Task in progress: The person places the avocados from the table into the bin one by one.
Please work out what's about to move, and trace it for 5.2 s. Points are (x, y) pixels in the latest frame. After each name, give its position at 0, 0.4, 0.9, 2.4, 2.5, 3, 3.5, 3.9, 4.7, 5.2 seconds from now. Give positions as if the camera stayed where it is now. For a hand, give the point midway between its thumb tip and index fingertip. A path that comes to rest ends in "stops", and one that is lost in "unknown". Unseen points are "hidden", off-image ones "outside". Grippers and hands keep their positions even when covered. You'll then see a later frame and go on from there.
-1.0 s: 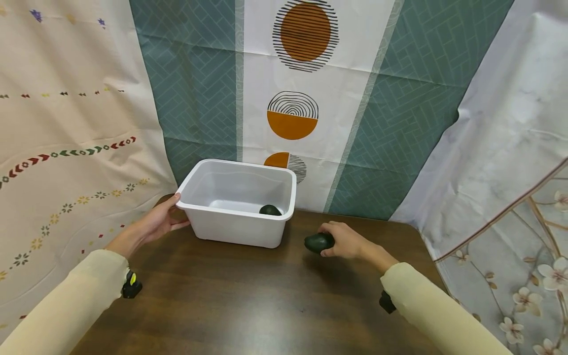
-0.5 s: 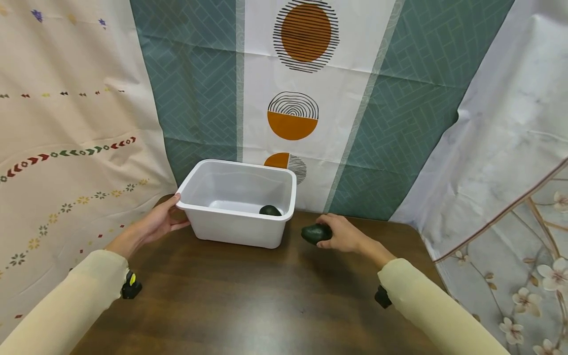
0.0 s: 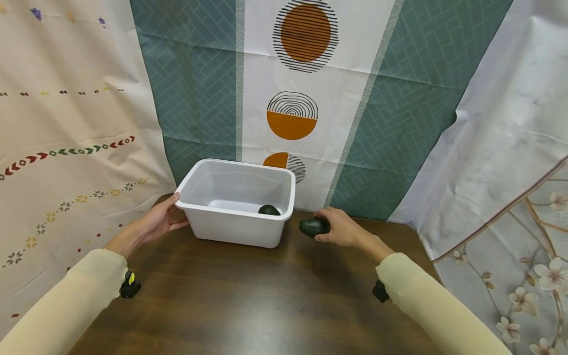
dark green avocado: (314, 227) (315, 218) (315, 207) (279, 194) (277, 193) (272, 179) (275, 175) (279, 172) (284, 173) (284, 175)
right hand: (312, 228) (313, 219) (312, 209) (277, 194) (275, 194) (271, 181) (274, 176) (278, 173) (283, 174) (284, 175)

